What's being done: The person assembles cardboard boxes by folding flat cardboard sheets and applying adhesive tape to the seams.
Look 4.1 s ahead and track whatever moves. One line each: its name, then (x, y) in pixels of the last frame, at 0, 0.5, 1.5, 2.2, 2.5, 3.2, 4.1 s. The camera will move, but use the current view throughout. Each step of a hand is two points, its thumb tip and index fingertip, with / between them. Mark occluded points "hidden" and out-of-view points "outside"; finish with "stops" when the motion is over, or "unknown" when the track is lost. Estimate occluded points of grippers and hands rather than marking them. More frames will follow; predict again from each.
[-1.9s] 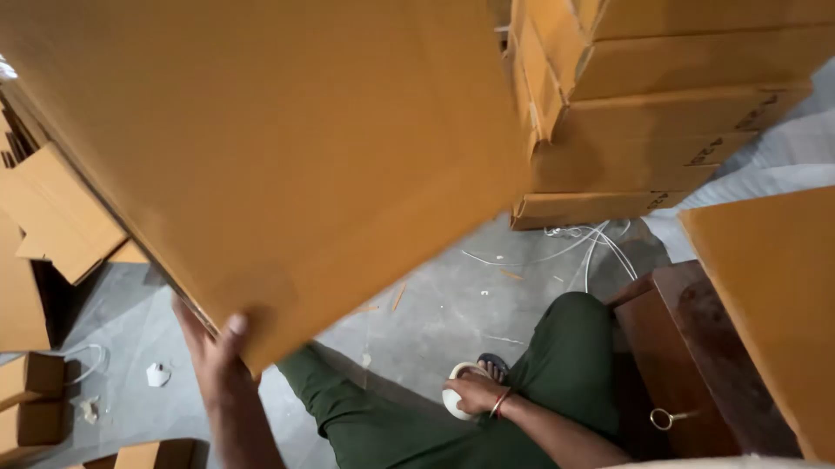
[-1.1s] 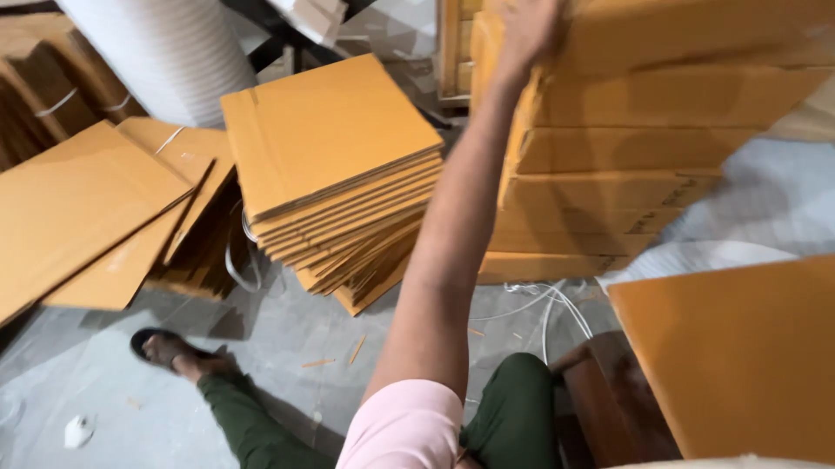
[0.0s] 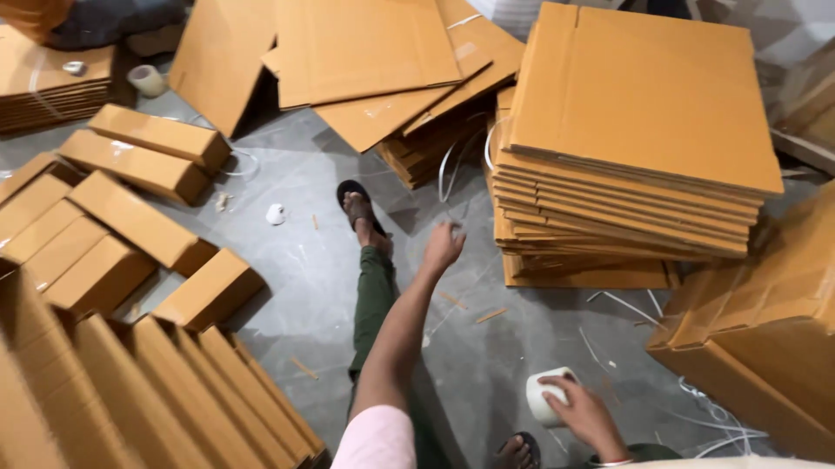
brown cardboard carton: (642, 94) (628, 70) (536, 228) (424, 432) (400, 420) (529, 380) (522, 362)
roll of clear adhesive tape: (552, 396) (542, 381) hidden hidden hidden (658, 332) (613, 316)
left hand: (464, 233)/(458, 225) (528, 128)/(509, 135) (433, 331)/(432, 349) (316, 400)/(334, 411) (352, 324)/(372, 351) (500, 360)/(513, 316) (517, 366)/(520, 358)
right hand: (542, 396)/(540, 380) (531, 381)/(528, 370) unknown

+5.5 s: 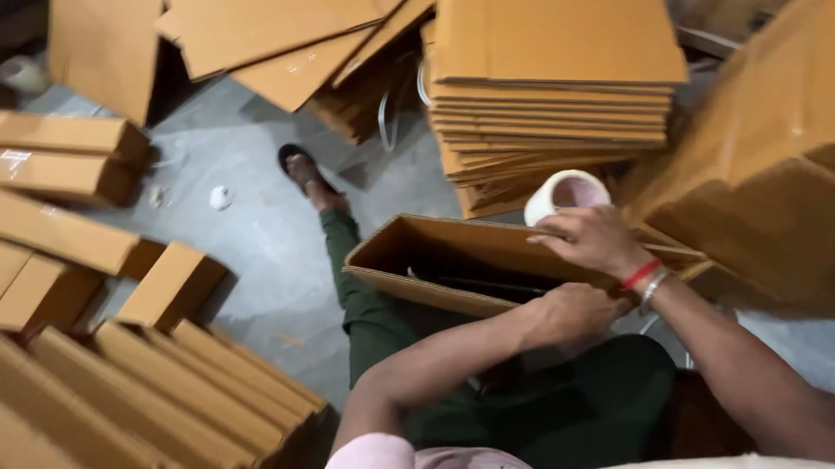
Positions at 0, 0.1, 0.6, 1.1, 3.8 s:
brown cardboard carton: (515, 270) (516, 262) (548, 256) (530, 262) (543, 259)
roll of clear adhesive tape: (568, 205) (563, 203) (551, 178) (538, 181) (661, 264)
left hand: (612, 333)/(620, 307) (624, 341)/(630, 334) (680, 318)/(691, 303) (613, 398)/(636, 380) (424, 237)/(420, 221)
right hand: (536, 241)/(541, 228) (527, 238)/(533, 227) (527, 220)/(527, 203) (520, 221)/(517, 206) (618, 263)/(640, 246)

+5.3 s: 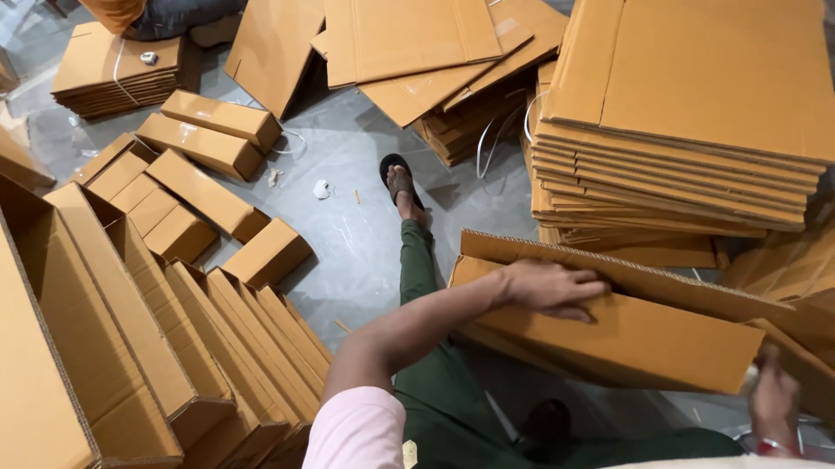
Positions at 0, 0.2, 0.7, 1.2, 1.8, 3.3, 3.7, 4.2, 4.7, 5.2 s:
brown cardboard carton: (620, 319) (603, 315) (605, 308) (589, 319) (573, 335) (615, 322) (562, 302) (585, 298) stops
roll of clear adhesive tape: (753, 378) (799, 378) (668, 225) (683, 266) (660, 336) (741, 333) (673, 304) (665, 312) (655, 296) (667, 289)
left hand: (587, 322)/(594, 296) (578, 321)/(589, 306) (563, 351)/(593, 290) (571, 361)/(597, 303) (584, 361)/(587, 289) (567, 362)/(580, 281) (620, 361)/(630, 276) (636, 275)/(649, 254) (669, 270)/(658, 268) (654, 254)/(649, 259)
right hand: (760, 356)/(757, 361) (811, 371)/(818, 369) (654, 246)/(655, 229) (650, 291)/(652, 275) (622, 349)/(635, 339) (788, 331)/(771, 320) (710, 303)/(693, 295) (711, 306)/(688, 290) (701, 256)/(681, 248) (682, 300)/(715, 274)

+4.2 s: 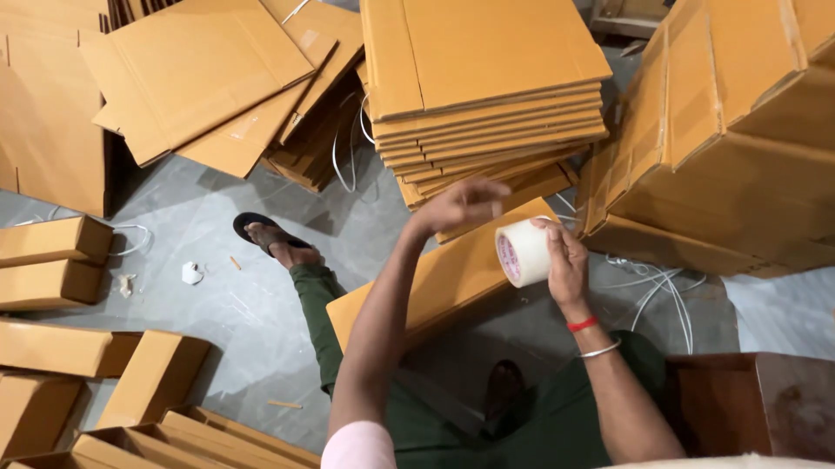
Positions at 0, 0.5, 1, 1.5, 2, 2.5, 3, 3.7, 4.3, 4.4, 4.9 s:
brown cardboard carton: (446, 276) (446, 276) (446, 276) (446, 276) (446, 276) (452, 273) (452, 274) (460, 264) (453, 270) (450, 273) (446, 266)
roll of clear adhesive tape: (528, 251) (523, 237) (529, 228) (573, 301) (555, 289) (552, 290) (550, 289) (546, 289) (540, 300) (538, 303) (535, 314)
left hand: (496, 230)/(501, 206) (520, 212)/(515, 213) (510, 200)/(510, 206) (498, 196)/(495, 202) (495, 211)/(471, 207) (497, 212)/(472, 211) (494, 216)/(475, 215) (508, 206)/(505, 199) (541, 292)/(534, 243) (545, 293)/(546, 260) (547, 277)/(542, 274)
right hand: (556, 231)/(537, 225) (537, 190)/(525, 188) (539, 233)/(557, 197) (572, 286)/(582, 249) (550, 275)/(562, 248) (548, 275)/(561, 250) (550, 276)/(561, 250) (548, 278)/(565, 251) (536, 278)/(547, 266) (535, 280)/(546, 267) (539, 291)/(535, 284)

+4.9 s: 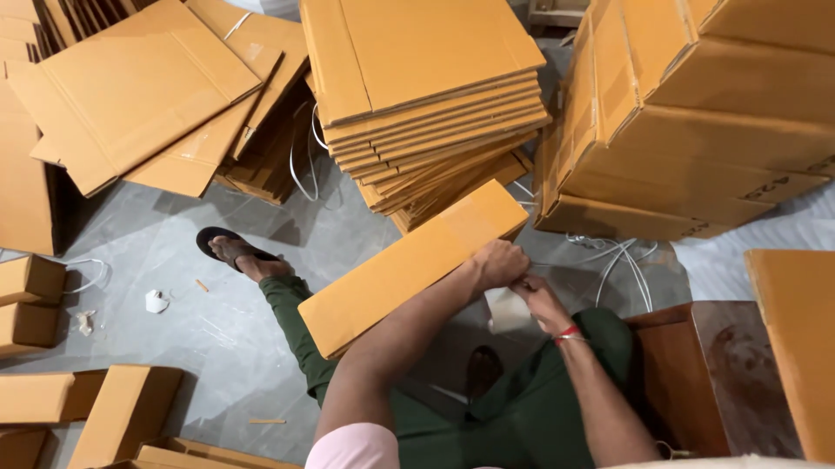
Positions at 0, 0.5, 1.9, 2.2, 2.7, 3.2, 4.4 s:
brown cardboard carton: (415, 268) (413, 258) (416, 275) (419, 273) (383, 293) (341, 301) (393, 271)
roll of clear adhesive tape: (510, 306) (512, 333) (478, 300) (502, 290) (485, 284) (451, 319) (426, 353)
left hand: (517, 269)/(513, 267) (511, 267)/(508, 265) (475, 204)/(470, 198) (478, 202)/(473, 197) (362, 292)/(350, 297) (345, 327)/(327, 310) (348, 292)/(340, 303)
right hand: (511, 284)/(507, 278) (511, 314)/(503, 309) (501, 294)/(501, 283) (512, 287)/(516, 270) (501, 278)/(506, 263) (460, 326)/(446, 298) (425, 348)/(417, 308)

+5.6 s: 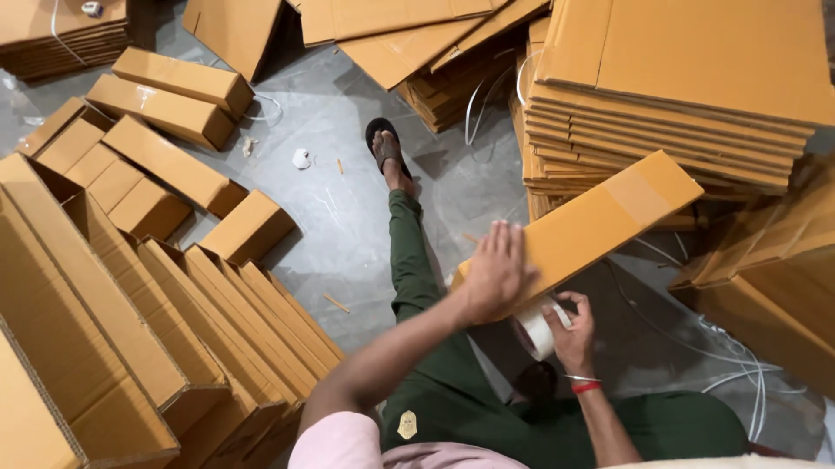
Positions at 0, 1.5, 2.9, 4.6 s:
roll of clear adhesive tape: (541, 328) (561, 330) (524, 343) hidden
left hand: (531, 265)/(512, 231) (533, 262)/(547, 240) (538, 303)/(537, 228) unknown
right hand: (545, 306)/(559, 294) (570, 333)/(577, 311) (529, 336)/(532, 338) unknown

